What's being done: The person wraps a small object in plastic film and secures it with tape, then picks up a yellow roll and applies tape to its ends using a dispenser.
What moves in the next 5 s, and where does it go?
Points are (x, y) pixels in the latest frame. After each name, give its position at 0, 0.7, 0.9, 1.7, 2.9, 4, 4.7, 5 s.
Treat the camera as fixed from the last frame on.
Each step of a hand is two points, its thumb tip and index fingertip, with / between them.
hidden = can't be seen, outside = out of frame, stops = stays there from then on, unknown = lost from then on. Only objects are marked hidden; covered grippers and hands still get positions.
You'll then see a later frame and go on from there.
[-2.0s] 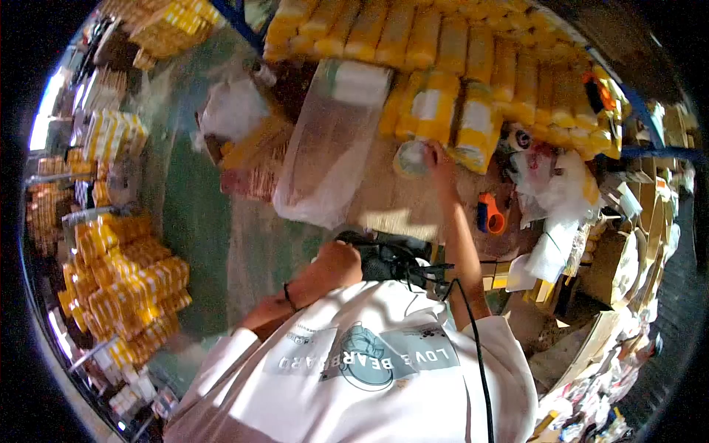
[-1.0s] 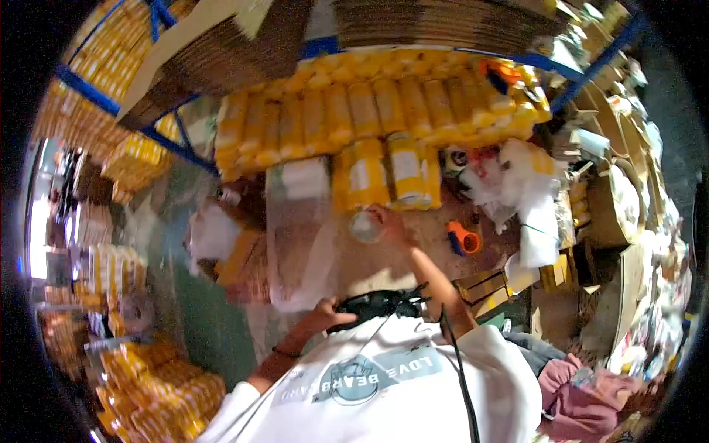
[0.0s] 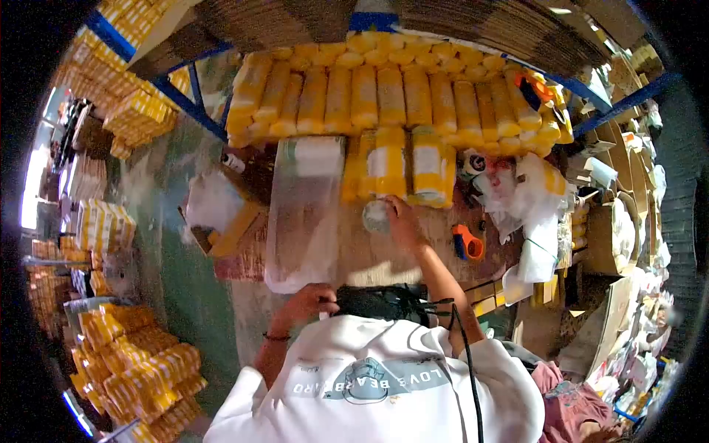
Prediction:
wrapped roll with gray-green end: (378, 215) (391, 222) (387, 251) (387, 255) (390, 255) (377, 257) stops
orange and blue tape dispenser: (468, 243) (468, 243) (468, 243) (468, 243) (468, 243) (465, 237) (404, 237) (382, 249)
left hand: (336, 309)/(333, 305) (394, 230)/(390, 203) (391, 259)/(395, 231) (386, 264)/(390, 236) (389, 263)/(395, 230) (397, 268)/(404, 254) (397, 268)/(399, 257) (400, 269)/(401, 260)
right hand: (387, 206)/(387, 200) (394, 218)/(395, 206) (392, 246)/(395, 231) (456, 188)/(440, 184) (441, 278)/(437, 285) (455, 246)/(466, 242) (410, 238)/(414, 242) (381, 248)/(386, 250)

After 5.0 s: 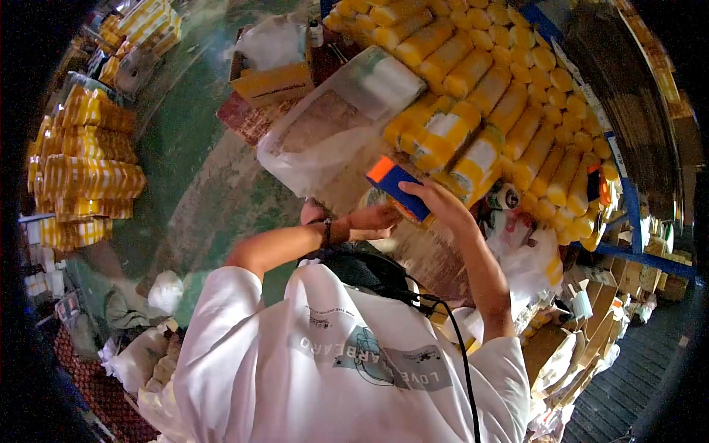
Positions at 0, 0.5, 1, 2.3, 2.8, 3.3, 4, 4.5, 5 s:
orange and blue tape dispenser: (399, 188) (402, 201) (403, 209) (456, 256) (449, 256) (445, 253) (481, 290) (452, 254) (438, 245)
small piece of clear bubble film: hidden hidden hidden (444, 209) (444, 209) (444, 209) (470, 230) (405, 170) (342, 206)
left hand: (389, 225)/(397, 218) (387, 229)/(394, 221) (383, 228)/(382, 185) (388, 212)/(387, 171) (392, 218)/(386, 175) (386, 204)/(394, 187) (488, 191)/(489, 205) (406, 157)/(408, 156) (358, 189)/(354, 189)
right hand: (403, 184)/(400, 192) (395, 192)/(403, 207) (399, 201)/(408, 216) (460, 270)/(462, 258) (453, 268)/(450, 260) (447, 265)/(447, 259) (479, 317)/(486, 290) (443, 258)/(453, 258) (435, 249)/(443, 246)

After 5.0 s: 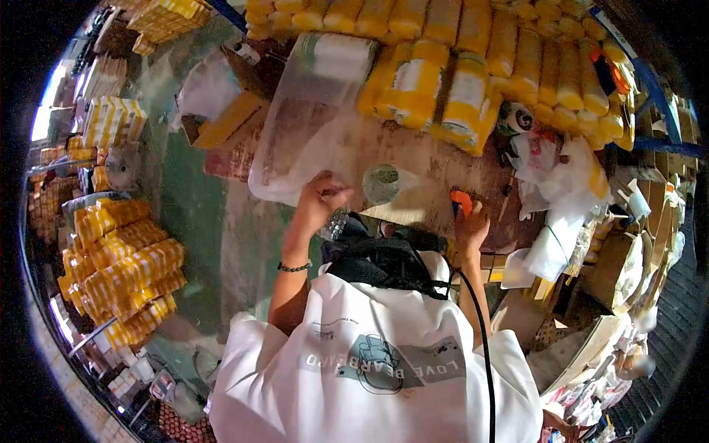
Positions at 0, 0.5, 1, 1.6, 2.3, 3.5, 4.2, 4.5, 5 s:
small piece of clear bubble film: (336, 215) (372, 186) (369, 186) (356, 190) (348, 197) (362, 171) (368, 175) (372, 171) (377, 181)
left hand: (346, 190)/(344, 189) (373, 216)/(373, 209) (342, 187)/(338, 185) (376, 197)/(366, 186) (370, 195)/(368, 193) (369, 188)/(357, 166) (372, 193)/(364, 183) (380, 189)/(366, 171) (366, 189)/(358, 179)
right hand: (461, 206)/(469, 200) (392, 177)/(387, 169) (408, 185)/(405, 167) (411, 180)/(410, 175) (391, 186)/(394, 172) (384, 174)/(388, 165) (388, 180)/(387, 169) (381, 192)/(389, 161) (391, 167)/(391, 163)

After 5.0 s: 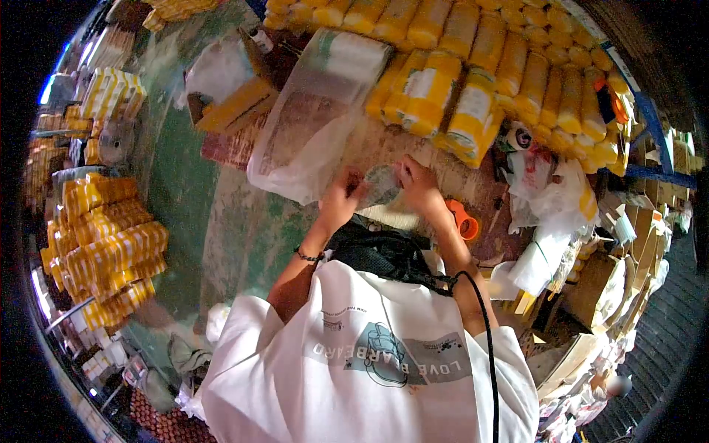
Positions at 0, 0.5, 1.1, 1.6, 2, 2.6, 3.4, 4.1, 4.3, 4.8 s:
wrapped roll with gray-green end: (381, 184) (381, 184) (381, 184) (381, 184) (381, 184) (381, 184) (386, 186) (397, 186) (389, 187) (381, 189)
small piece of clear bubble film: (380, 182) (379, 186) (383, 182) (385, 183) (379, 180) (377, 175) (496, 200) (402, 182) (391, 181) (382, 182)
left hand: (369, 188)/(361, 177) (364, 198)/(363, 197) (360, 194)/(366, 203) (354, 175)/(363, 182) (349, 180)/(357, 187) (352, 171)/(358, 176) (385, 203)/(381, 159) (384, 188)/(387, 172) (384, 187)/(386, 174) (372, 189)/(376, 176)
right hand: (396, 169)/(396, 165) (392, 168)/(395, 166) (399, 162)/(399, 166) (417, 179)/(413, 178) (408, 180)/(408, 175) (406, 169)/(408, 172) (497, 201)/(495, 199) (404, 193)/(412, 174) (394, 188)/(395, 174) (387, 185)/(387, 180)

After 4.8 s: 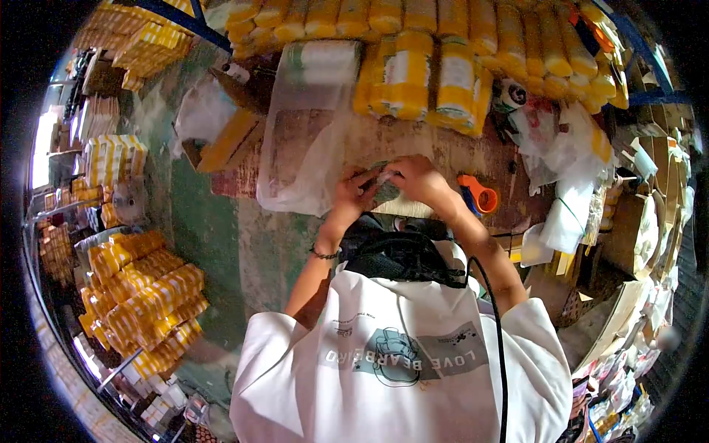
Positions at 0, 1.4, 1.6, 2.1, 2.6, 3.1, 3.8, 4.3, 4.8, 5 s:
small piece of clear bubble film: (383, 176) (365, 187) (370, 185) (378, 182) (381, 177) (384, 176) (384, 173) (379, 177) (385, 174) (385, 175)
left hand: (375, 186)/(376, 172) (336, 185)/(341, 194) (346, 191)/(351, 193) (355, 184)/(366, 184) (350, 171)/(356, 185) (360, 169)/(364, 182) (361, 169)/(369, 168) (345, 167)/(352, 173) (384, 126)/(380, 134) (396, 127)/(386, 133)
right hand: (388, 179)/(388, 174) (389, 176)/(391, 171) (398, 178)/(399, 173) (406, 183)/(407, 177) (402, 179)/(409, 180) (407, 175)/(409, 175) (406, 172)/(406, 166) (412, 177)/(413, 175) (391, 206)/(396, 205) (387, 208)/(388, 209)

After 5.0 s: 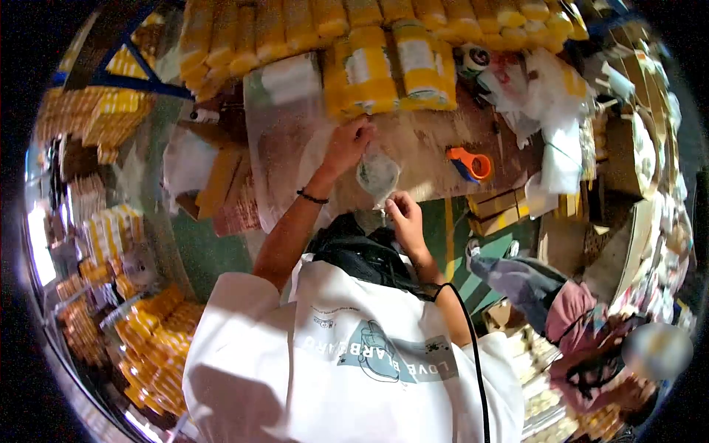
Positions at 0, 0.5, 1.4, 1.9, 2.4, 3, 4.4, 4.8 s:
small piece of clear bubble film: (377, 173) (364, 162) (374, 171) (374, 169) (377, 170) (379, 173) (378, 170) (382, 168)
left hand: (373, 125)/(365, 133) (353, 128)/(358, 128) (371, 138)/(363, 144) (367, 131)/(368, 138) (376, 132)/(368, 136) (363, 174)/(362, 161) (368, 159)/(385, 162) (378, 154)/(387, 157)
right hand: (388, 203)/(389, 203) (381, 200)/(383, 198) (379, 208)/(372, 209) (384, 194)/(377, 196) (389, 202)/(392, 201) (378, 191)/(399, 174) (376, 184)/(387, 173) (375, 184)/(387, 173)

